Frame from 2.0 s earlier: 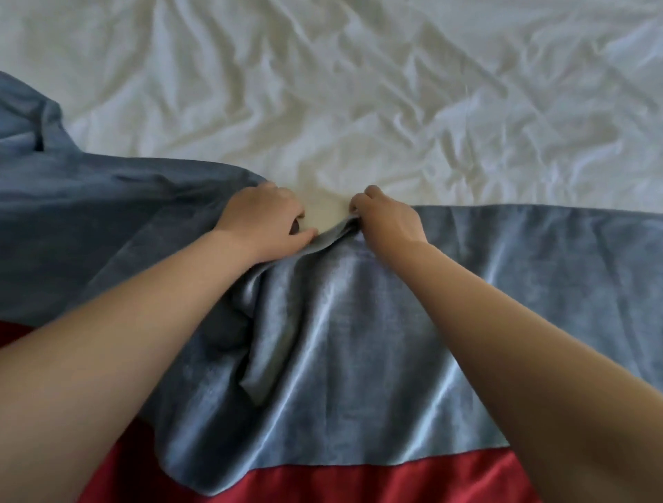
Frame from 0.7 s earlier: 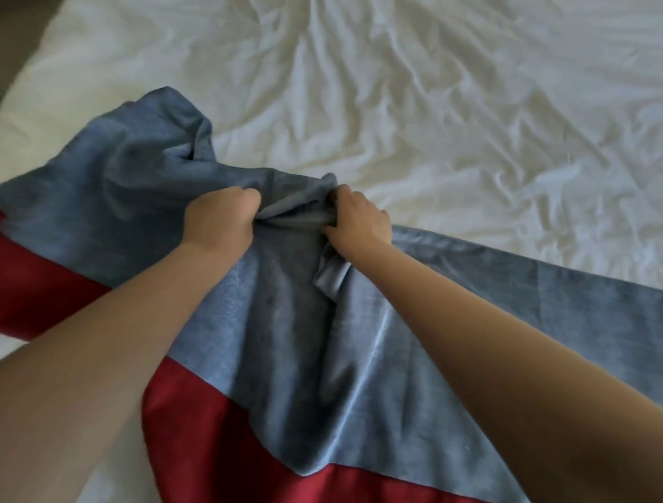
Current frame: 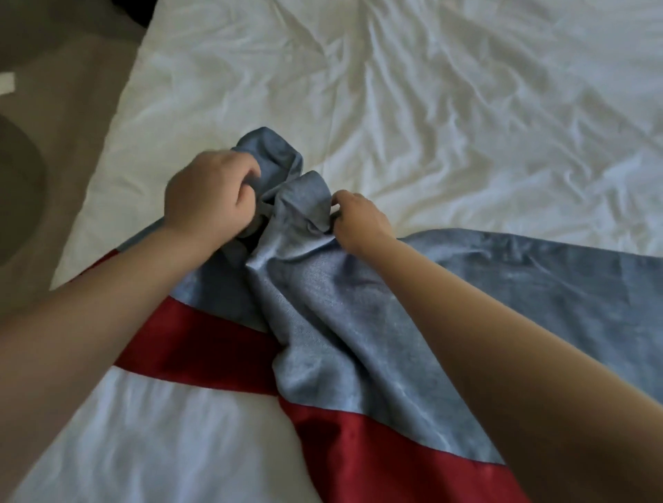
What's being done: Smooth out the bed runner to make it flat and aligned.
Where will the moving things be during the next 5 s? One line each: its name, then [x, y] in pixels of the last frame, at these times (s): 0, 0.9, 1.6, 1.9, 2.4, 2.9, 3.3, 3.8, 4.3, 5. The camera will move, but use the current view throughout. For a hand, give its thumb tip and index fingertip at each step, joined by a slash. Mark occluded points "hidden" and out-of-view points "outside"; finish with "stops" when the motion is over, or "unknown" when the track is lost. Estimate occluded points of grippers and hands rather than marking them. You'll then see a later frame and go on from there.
blue-gray bed runner with red stripe: [383, 347] [317, 328] [386, 339] [408, 357] [415, 365] [410, 348] [413, 347] [404, 348] stops
left hand: [243, 187]/[253, 173] [36, 239]/[35, 240] [277, 211]/[297, 198] [332, 218]/[340, 208] [324, 229]/[331, 223] [333, 201]/[334, 194] [339, 192]/[336, 197] [401, 186]/[376, 170] [355, 329]/[328, 287] [280, 476]/[285, 460]
right hand: [342, 219]/[332, 205] [215, 232]/[203, 198] [359, 209]/[348, 211] [394, 221]/[386, 230] [402, 245]/[408, 247] [414, 215]/[409, 210] [437, 206]/[436, 211] [417, 196]/[428, 167] [363, 318]/[387, 286] [319, 496]/[321, 443]

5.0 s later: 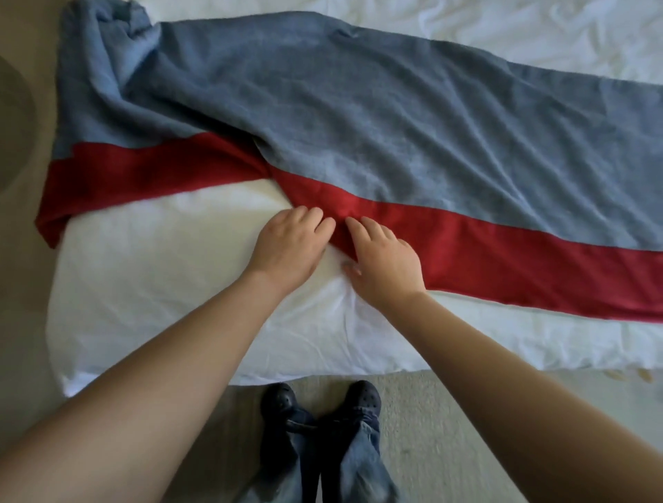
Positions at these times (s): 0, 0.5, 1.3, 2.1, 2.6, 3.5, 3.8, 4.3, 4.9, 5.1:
blue-gray bed runner with red stripe: [394, 156] [421, 125] [425, 150] [337, 175] [282, 134] [283, 179] [291, 182] [317, 190] [397, 199] [431, 201]
left hand: [318, 237]/[320, 229] [364, 178]/[360, 168] [314, 196]/[319, 197] [193, 194]/[200, 182] [121, 186]/[126, 180] [124, 282]/[132, 283] [127, 289]/[133, 287] [199, 317]/[200, 313] [280, 319]/[286, 314] [309, 325]/[327, 328]
right hand: [351, 257]/[350, 214] [406, 176]/[404, 169] [340, 226]/[348, 229] [243, 255]/[223, 232] [247, 191]/[257, 192] [214, 286]/[208, 284] [232, 289]/[223, 283] [286, 304]/[278, 297] [391, 309]/[386, 302] [429, 325]/[413, 317]

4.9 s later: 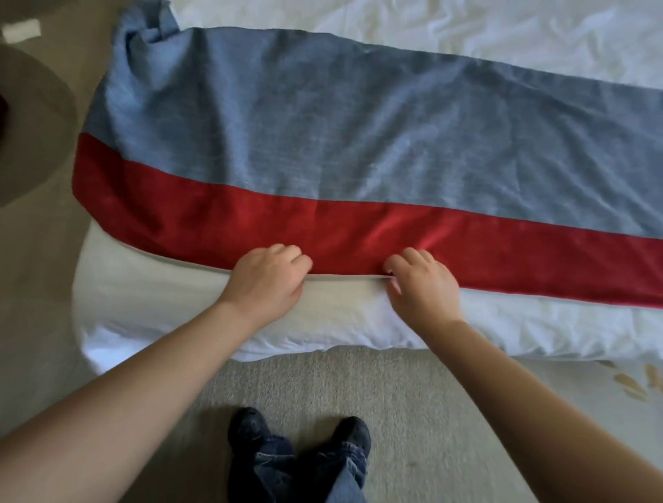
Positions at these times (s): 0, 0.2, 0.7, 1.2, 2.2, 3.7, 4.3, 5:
blue-gray bed runner with red stripe: [404, 166] [434, 170] [447, 173] [415, 183] [232, 155] [182, 176] [212, 153] [240, 128]
left hand: [290, 281]/[296, 276] [317, 290]/[335, 291] [390, 291]/[401, 290] [319, 289]/[314, 291] [98, 272]/[90, 273] [60, 316]/[52, 313] [102, 82]/[121, 73] [145, 17]/[154, 14]
right hand: [397, 278]/[392, 272] [434, 296]/[419, 288] [488, 309]/[478, 297] [442, 325]/[434, 306] [113, 263]/[121, 263] [109, 315]/[86, 302] [135, 60]/[140, 69] [192, 21]/[194, 24]

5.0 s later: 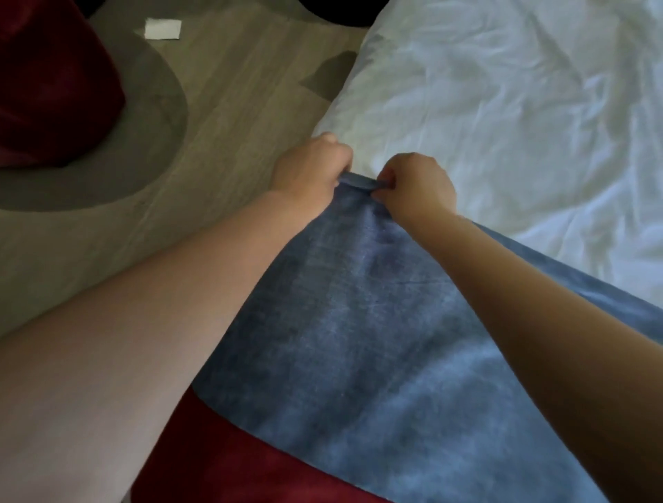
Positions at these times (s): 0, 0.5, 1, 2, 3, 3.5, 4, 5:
blue-gray bed runner with red stripe: [404, 363] [424, 364] [397, 348] [375, 317] [417, 340] [445, 424] [445, 424] outside
left hand: [329, 168]/[340, 165] [325, 162]/[340, 163] [290, 171]/[305, 169] [303, 194]/[292, 181] [328, 141]/[336, 144] [351, 157]/[337, 105] [230, 455]/[224, 367] outside
right hand: [383, 187]/[383, 188] [425, 195]/[429, 206] [368, 175]/[369, 179] [301, 158]/[321, 152] [386, 174]/[395, 169] [383, 147]/[422, 114] [244, 415]/[301, 361] outside

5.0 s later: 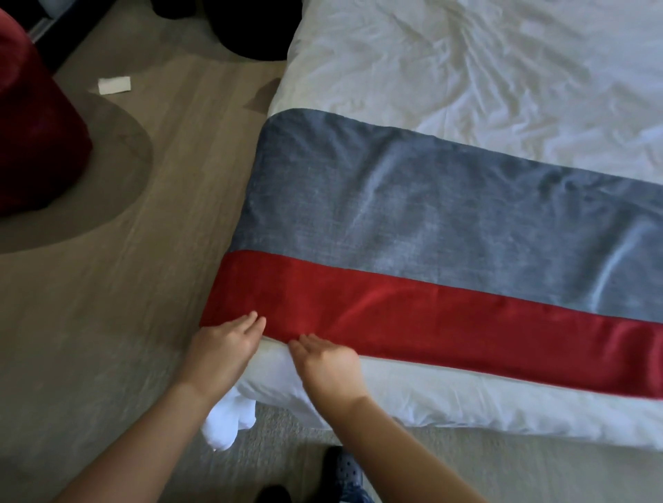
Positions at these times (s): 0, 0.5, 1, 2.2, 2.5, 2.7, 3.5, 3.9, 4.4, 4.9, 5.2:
blue-gray bed runner with red stripe: [466, 259] [478, 262] [530, 269] [475, 247] [454, 239] [463, 239] [589, 271] [587, 272] [577, 275] [568, 264] [545, 253]
left hand: [239, 341]/[254, 329] [251, 339]/[263, 327] [446, 369]/[454, 361] [385, 126]/[389, 123] [365, 126]/[366, 127] [383, 128]/[386, 128] [529, 156]/[525, 158] [527, 155]/[526, 161] [493, 152]/[494, 154] [460, 145]/[463, 144] [457, 137]/[453, 137]
right hand: [303, 381]/[294, 375] [338, 384]/[328, 374] [515, 396]/[499, 366] [445, 147]/[431, 140] [440, 141]/[432, 138] [441, 139]/[433, 140] [597, 170]/[594, 173] [603, 169]/[600, 174] [621, 177]/[622, 181] [576, 162]/[578, 166] [523, 146]/[515, 146]

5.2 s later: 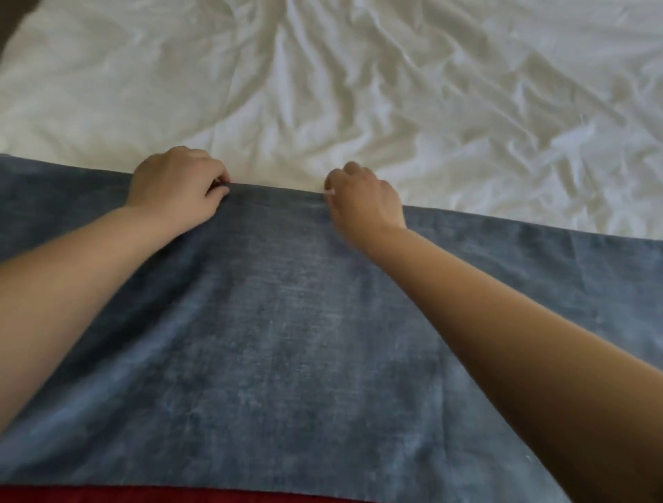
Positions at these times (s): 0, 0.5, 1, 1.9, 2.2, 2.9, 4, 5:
blue-gray bed runner with red stripe: [363, 368] [284, 359] [328, 376] [328, 376] [506, 407] [632, 448] outside outside
left hand: [220, 181]/[222, 180] [178, 171]/[185, 174] [183, 208]/[191, 193] outside outside outside outside outside
right hand: [336, 189]/[331, 185] [253, 178]/[257, 184] [310, 200]/[305, 191] outside outside outside outside outside

